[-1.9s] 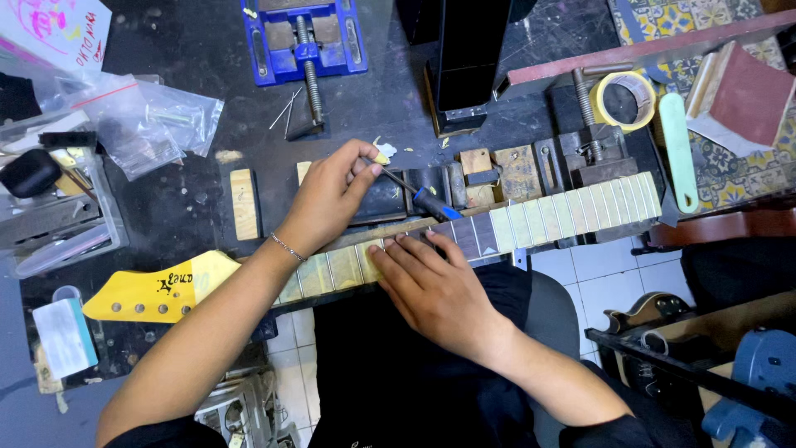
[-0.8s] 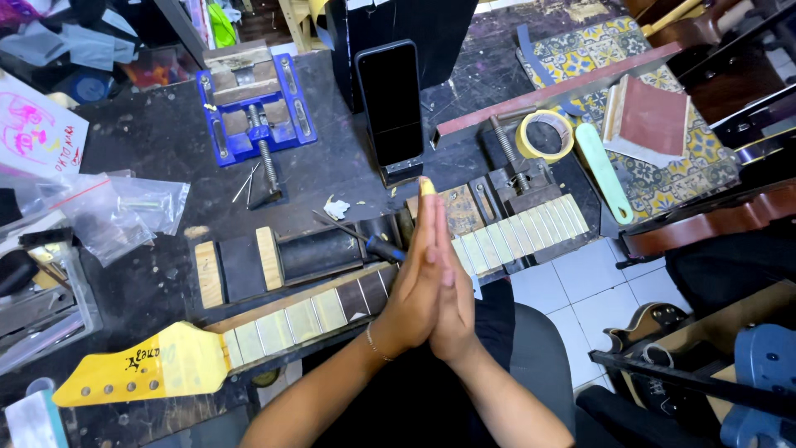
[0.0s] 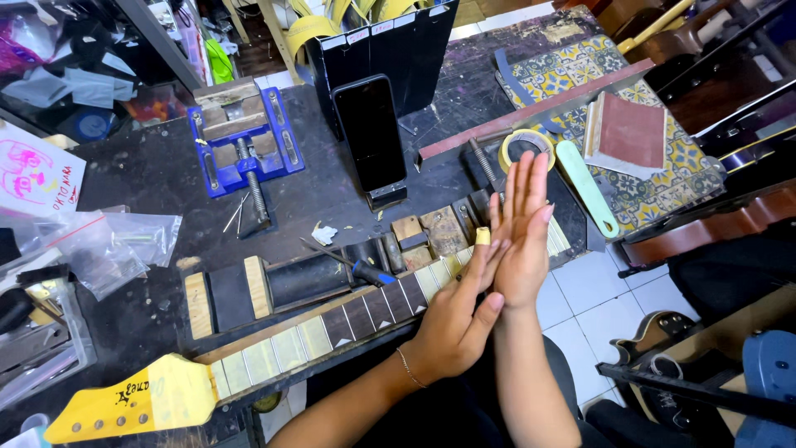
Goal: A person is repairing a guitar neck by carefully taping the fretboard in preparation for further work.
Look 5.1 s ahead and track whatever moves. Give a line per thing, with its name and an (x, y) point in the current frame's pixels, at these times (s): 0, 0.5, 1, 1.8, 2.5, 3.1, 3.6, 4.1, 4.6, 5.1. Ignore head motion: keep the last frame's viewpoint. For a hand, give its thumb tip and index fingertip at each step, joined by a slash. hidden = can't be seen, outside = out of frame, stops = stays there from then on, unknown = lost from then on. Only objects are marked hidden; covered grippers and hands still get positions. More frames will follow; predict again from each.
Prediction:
left hand: (497, 298)/(486, 238) (465, 284)/(444, 218) (403, 285)/(395, 219) (307, 315)/(319, 289) (308, 322)/(324, 307) (301, 318)/(324, 309) (303, 317)/(318, 310) (299, 317)/(320, 309) (296, 321)/(309, 307) (291, 323)/(299, 304)
right hand: (552, 209)/(541, 157) (490, 221)/(481, 169) (450, 248)/(440, 185) (335, 365)/(317, 362) (345, 357)/(336, 358) (345, 361)/(328, 358) (357, 341)/(339, 345) (360, 338)/(342, 340) (372, 324)/(352, 321) (349, 338)/(336, 328)

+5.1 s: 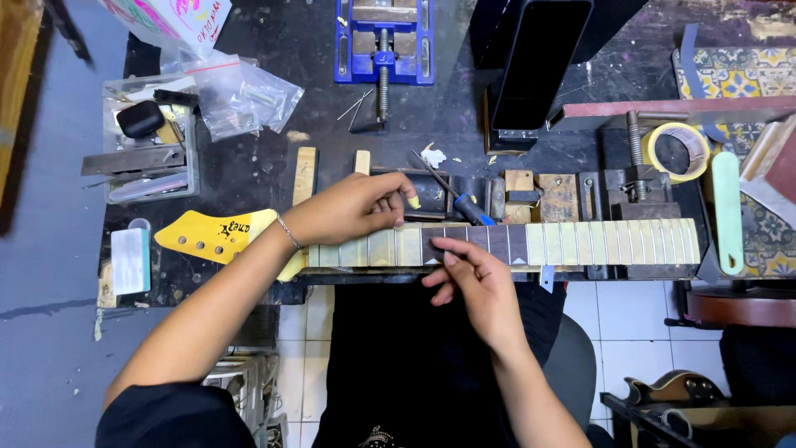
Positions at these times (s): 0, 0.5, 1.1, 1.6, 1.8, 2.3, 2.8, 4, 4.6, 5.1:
narrow strip of masking tape: (399, 246) (399, 245) (418, 299) (448, 276) (461, 271) (413, 292) (397, 299) (440, 224) (438, 191) (458, 164)
left hand: (400, 222)/(412, 207) (391, 270)/(396, 254) (413, 319)/(416, 303) (447, 317)/(444, 310) (454, 310)/(453, 298) (410, 297)/(409, 277) (395, 305)/(385, 271) (419, 223)/(427, 217) (430, 207)/(440, 199) (458, 152)/(465, 138)
right hand: (448, 258)/(434, 244) (393, 283)/(387, 264) (407, 315)/(407, 308) (440, 305)/(440, 293) (456, 292)/(452, 278) (421, 309)/(418, 306) (396, 304)/(397, 286) (465, 221)/(456, 212) (449, 201)/(440, 188) (461, 175)/(457, 160)

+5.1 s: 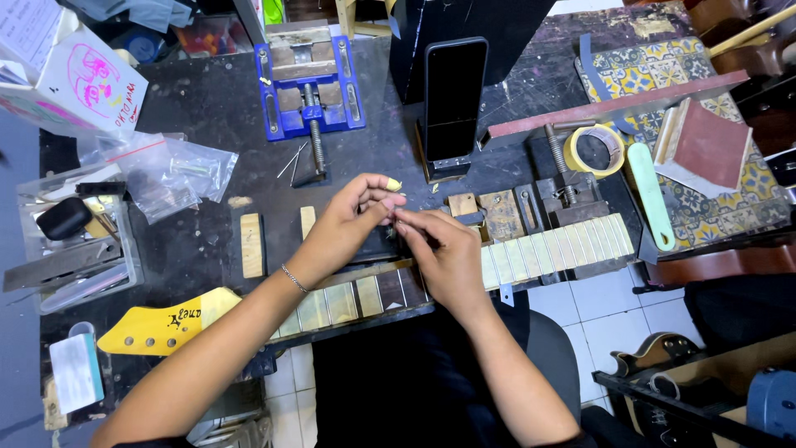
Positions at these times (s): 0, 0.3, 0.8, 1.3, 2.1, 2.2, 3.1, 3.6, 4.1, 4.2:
narrow strip of masking tape: (394, 212) (405, 228) hidden hidden hidden hidden hidden hidden hidden hidden
left hand: (391, 202)/(396, 185) (389, 246)/(400, 232) (377, 276)/(388, 261) (378, 278)/(389, 260) (376, 278)/(387, 267) (375, 277)/(385, 269) (367, 273)/(387, 259) (370, 272)/(383, 261) stops
right hand: (397, 225)/(390, 213) (414, 229)/(418, 237) (423, 222)/(409, 217) (395, 231)/(402, 238) (396, 243)/(399, 246) (398, 239)/(398, 241) (405, 229)/(397, 227) (404, 222)/(405, 216) (393, 232)/(386, 232) (388, 243)/(383, 245)

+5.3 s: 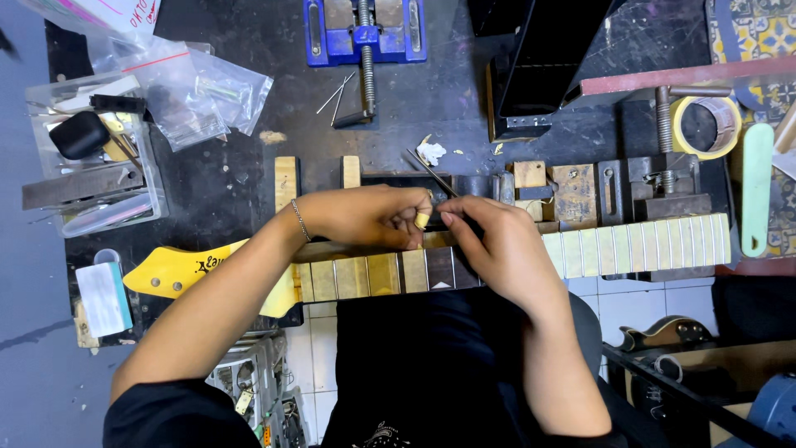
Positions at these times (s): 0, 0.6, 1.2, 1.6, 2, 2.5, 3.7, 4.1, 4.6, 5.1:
wide piece of masking tape: (415, 270) (415, 270) (415, 270) (416, 272) (417, 274) (418, 279) (419, 307) (420, 320) (425, 340) (506, 350)
left hand: (413, 243)/(423, 230) (410, 242)/(424, 219) (411, 249)/(426, 211) (406, 261)/(409, 221) (405, 269)/(406, 254) (404, 288)/(413, 282) (420, 350)/(414, 355) (422, 365)/(415, 374) (424, 379)/(422, 378) (521, 372)/(525, 363)
right hand: (446, 218)/(434, 214) (446, 220)/(433, 216) (441, 237)/(430, 234) (421, 263)/(414, 254) (423, 269)/(421, 271) (429, 285)/(424, 280) (425, 300)/(419, 286) (424, 311)/(415, 304) (428, 337)/(424, 328) (485, 342)/(497, 334)

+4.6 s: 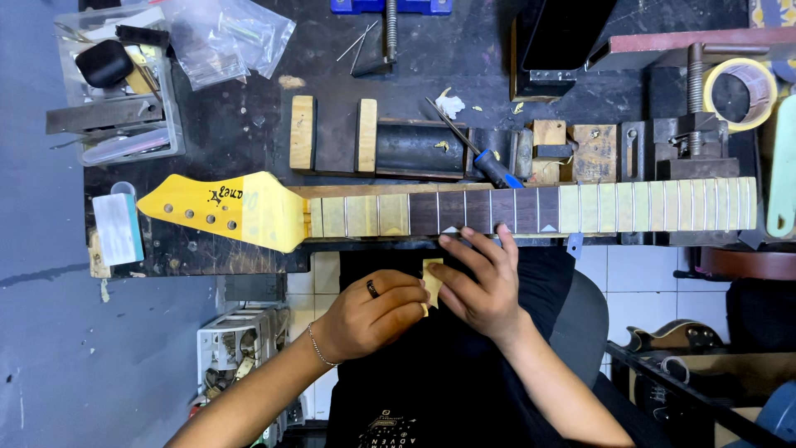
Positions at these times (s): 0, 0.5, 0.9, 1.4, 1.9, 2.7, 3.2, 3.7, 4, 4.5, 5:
wide piece of masking tape: (432, 283) (518, 296) (562, 215) (556, 209) (554, 210) (550, 209) stops
left hand: (428, 306)/(427, 308) (529, 298)/(534, 290) (569, 185)/(574, 161) (554, 180)/(564, 159) (557, 180)/(558, 152) (550, 180)/(554, 154) (547, 181)/(551, 150) (548, 182)/(551, 155) (548, 181)/(550, 156) (547, 181)/(549, 157) (542, 179)/(544, 161)
right hand: (435, 279)/(431, 270) (492, 291)/(504, 283) (546, 240)/(582, 240) (544, 234)/(576, 232) (540, 237)/(573, 237) stops

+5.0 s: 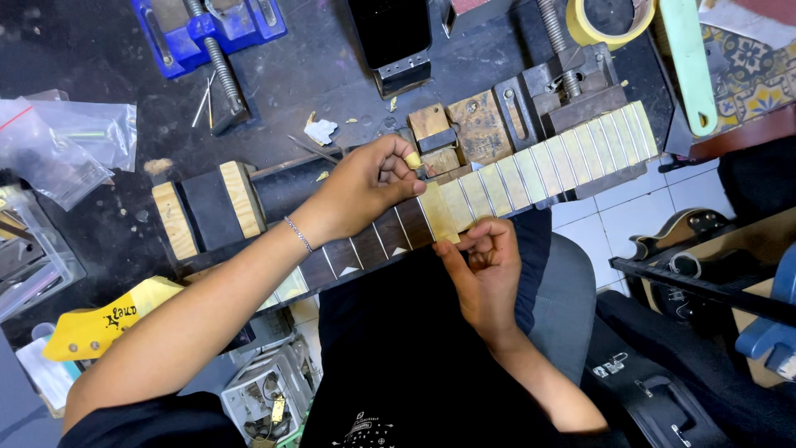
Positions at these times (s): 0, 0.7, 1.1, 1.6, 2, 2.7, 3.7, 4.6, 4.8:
left hand: (419, 187)/(418, 166) (401, 159)/(404, 148) (371, 176)/(380, 160) (391, 222)/(388, 205) (400, 220)/(393, 199) (412, 197)/(407, 167) (409, 191)/(402, 165) stops
right hand: (444, 244)/(476, 235) (441, 244)/(476, 234) (446, 253)/(476, 242) (435, 201)/(416, 184) (430, 199)/(427, 207) (430, 202)/(426, 194) (432, 209)/(427, 186) (441, 224)/(425, 185) (441, 230)/(422, 183)

